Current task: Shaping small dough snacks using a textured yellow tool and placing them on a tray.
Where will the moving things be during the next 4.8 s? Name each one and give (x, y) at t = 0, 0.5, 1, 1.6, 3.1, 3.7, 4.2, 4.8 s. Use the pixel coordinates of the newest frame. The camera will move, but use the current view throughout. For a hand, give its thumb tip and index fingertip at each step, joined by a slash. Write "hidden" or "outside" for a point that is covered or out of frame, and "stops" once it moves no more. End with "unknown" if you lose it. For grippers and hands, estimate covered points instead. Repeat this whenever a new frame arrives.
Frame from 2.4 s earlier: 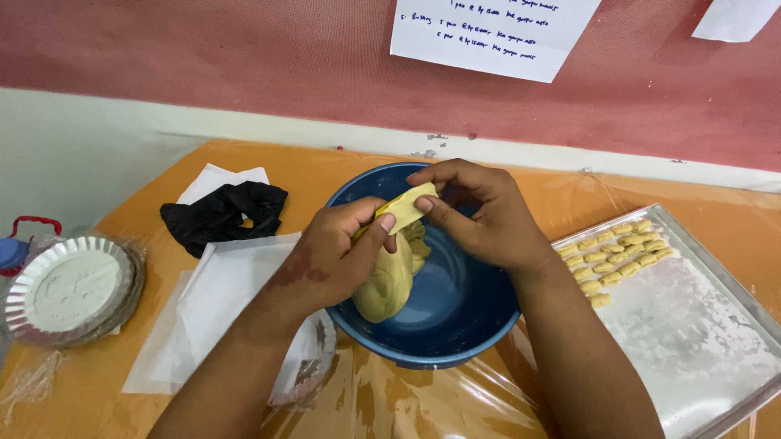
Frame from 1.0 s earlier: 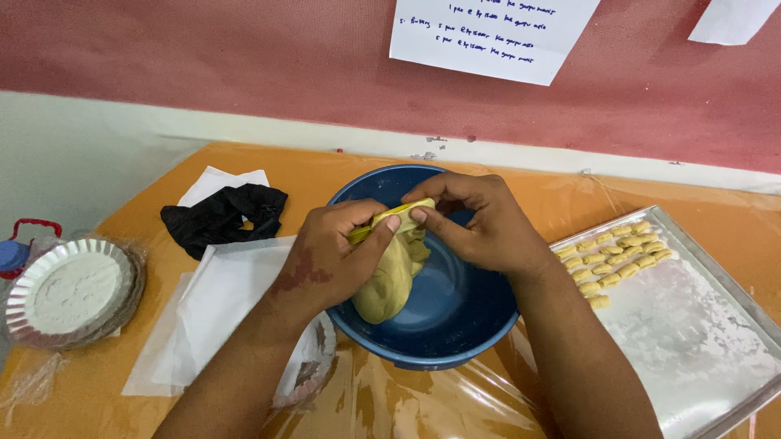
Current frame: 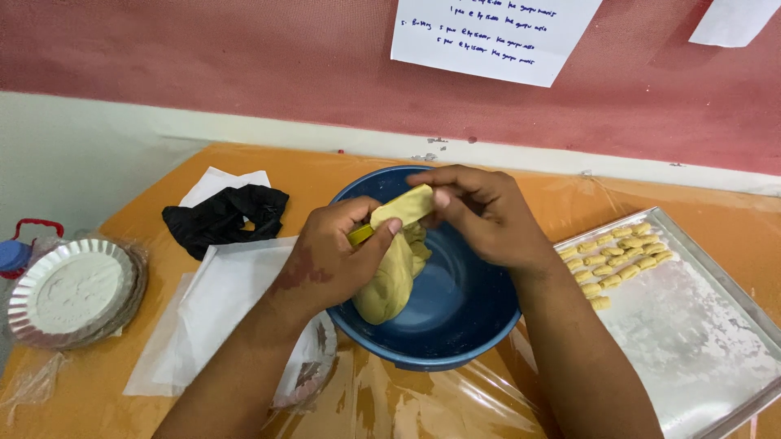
yellow ridged plastic paddle: (370, 229) (364, 230) (369, 233) (381, 214) (405, 201) (398, 205) (402, 209) (405, 217)
small dough piece: (404, 207) (397, 212) (405, 219) (412, 200) (432, 194) (424, 192) (424, 196) (424, 189)
left hand: (391, 218)/(393, 228) (392, 218)/(389, 236) (398, 224)/(391, 238) (377, 212)/(385, 234) (384, 225)/(411, 209) (382, 219)/(406, 204) (391, 226)/(408, 217) (393, 244)/(410, 211)
right hand: (434, 196)/(414, 185) (421, 214)/(401, 189) (429, 201)/(409, 202) (436, 193)/(414, 171) (416, 205)/(413, 191) (440, 187)/(422, 167) (453, 176)/(432, 165) (405, 226)/(420, 133)

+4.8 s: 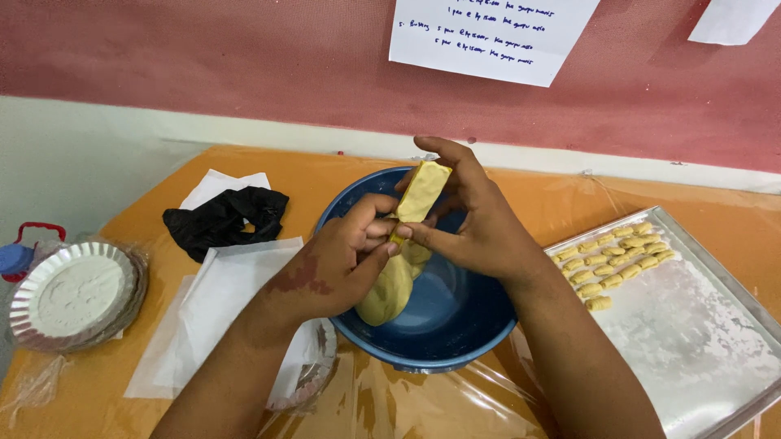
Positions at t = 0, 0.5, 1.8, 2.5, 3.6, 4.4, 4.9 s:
yellow ridged plastic paddle: (404, 219) (404, 217) (409, 212) (413, 210) (413, 207) (403, 187) (400, 187)
small dough piece: (422, 191) (420, 186) (426, 181) (431, 179) (440, 165) (691, 93) (648, 253)
left hand: (391, 246)/(408, 214) (390, 243)/(405, 210) (392, 248)/(406, 216) (392, 252)/(406, 220) (392, 250)/(406, 218) (394, 232)/(396, 199) (393, 232)/(391, 204)
right hand: (404, 229)/(417, 136) (409, 226)/(419, 136) (433, 187)/(437, 131) (442, 180)/(446, 136) (431, 184)/(443, 150) (698, 99)/(695, 91) (642, 261)/(638, 246)

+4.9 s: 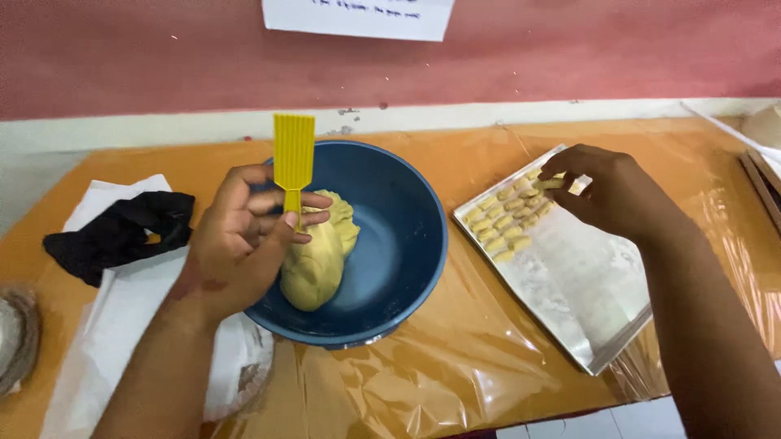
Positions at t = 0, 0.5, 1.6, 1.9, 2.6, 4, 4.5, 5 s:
yellow ridged plastic paddle: (293, 163) (289, 166) (291, 165) (261, 152) (231, 159) (311, 168) (312, 173) (305, 170)
small dough piece: (549, 184) hidden hidden (532, 230) stops
small dough piece: hidden hidden hidden hidden hidden hidden (326, 192) (336, 150)
left hand: (295, 213)/(289, 183) (288, 215)/(282, 187) (290, 215)/(287, 190) (272, 209)/(258, 165) (254, 212)/(243, 165) (316, 203)/(307, 174) (310, 192)/(319, 195) (302, 191)/(312, 193)
right hand: (548, 193)/(543, 179) (554, 230)/(544, 222) (541, 231)/(534, 226) (552, 223)/(539, 209) (316, 220)/(301, 218) (320, 201)/(302, 196) (319, 201)/(310, 193) (347, 149)/(330, 137)

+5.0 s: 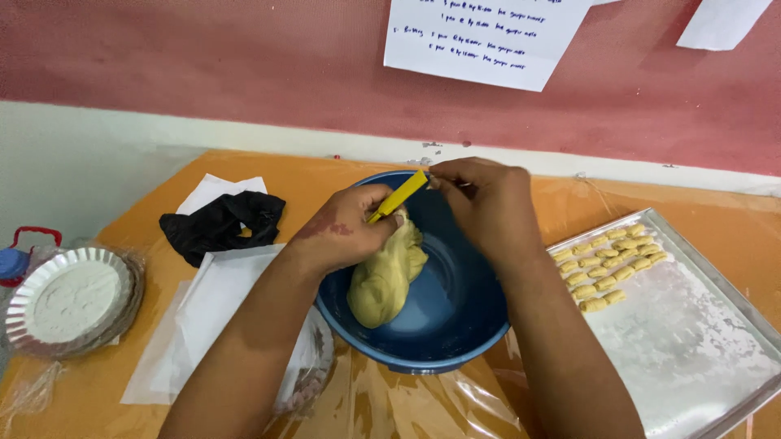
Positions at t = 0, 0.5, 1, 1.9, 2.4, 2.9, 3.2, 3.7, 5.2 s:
yellow ridged plastic paddle: (399, 196) (384, 162) (379, 158) (396, 175) (400, 182) (394, 178) (389, 182) (390, 176) hidden
small dough piece: (431, 183) (432, 175) (436, 164) (441, 182) (422, 194) (406, 181) (405, 182) (405, 183) (419, 196)
left hand: (393, 215)/(401, 217) (390, 186)/(398, 171) (381, 179)/(381, 160) (392, 194)/(403, 178) (400, 193)/(418, 200) (403, 180)/(408, 199) (405, 185)/(410, 198) (397, 177)/(401, 209) (405, 193)/(401, 225)
right hand: (441, 184)/(428, 171) (428, 182)/(410, 166) (428, 170)/(424, 143) (445, 171)/(431, 178) (401, 195)/(416, 177) (410, 187)/(412, 155) (416, 184)/(411, 161) (410, 189)/(409, 157) (437, 164)/(419, 188)

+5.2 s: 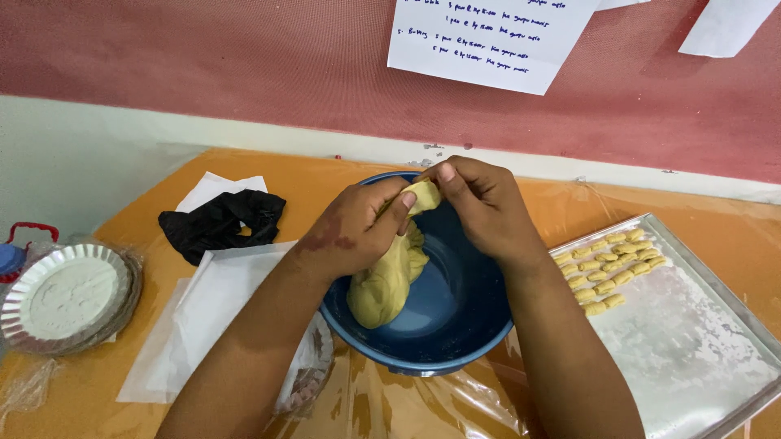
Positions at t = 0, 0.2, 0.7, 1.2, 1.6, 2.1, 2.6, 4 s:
yellow ridged plastic paddle: hidden (402, 196) (397, 203) (388, 193) (386, 196) (387, 215) (411, 185) (409, 212)
right hand: (441, 165)/(422, 188) (429, 178)/(425, 186) (424, 176)/(421, 180) (407, 208)/(416, 191) (422, 179)/(417, 183) (419, 190)/(415, 187) (421, 182)/(413, 184) (434, 175)/(425, 187)

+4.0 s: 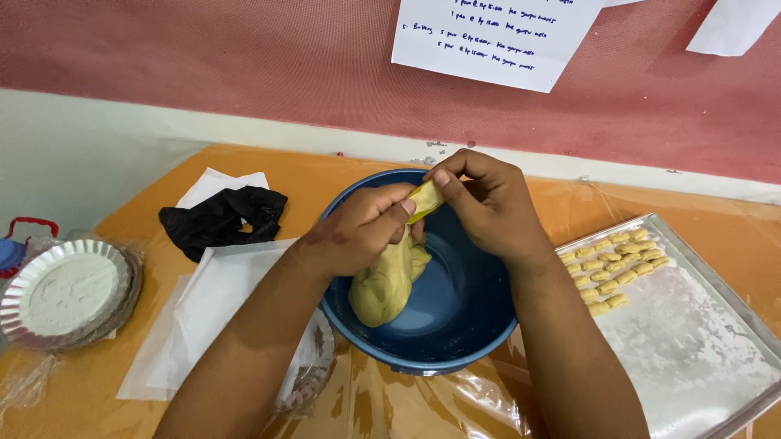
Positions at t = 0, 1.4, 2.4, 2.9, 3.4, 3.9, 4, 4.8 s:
yellow ridged plastic paddle: (412, 210) (387, 207) (403, 191) (409, 187) (397, 196) (405, 184) (402, 192) (407, 162)
small dough piece: (425, 199) (414, 189) (435, 185) (439, 186) (432, 181) (432, 183) (434, 187) (419, 197)
left hand: (411, 203)/(408, 237) (418, 202)/(402, 225) (412, 196)/(412, 222) (408, 194)/(404, 226) (411, 201)/(406, 220) (401, 192)/(403, 219) (407, 202)/(408, 222) (407, 181)/(405, 162)
right hand: (438, 172)/(429, 184) (428, 183)/(424, 184) (431, 181)/(429, 169) (422, 189)/(423, 175) (422, 190)/(423, 158) (426, 188)/(423, 161) (430, 186)/(431, 170) (421, 194)/(419, 174)

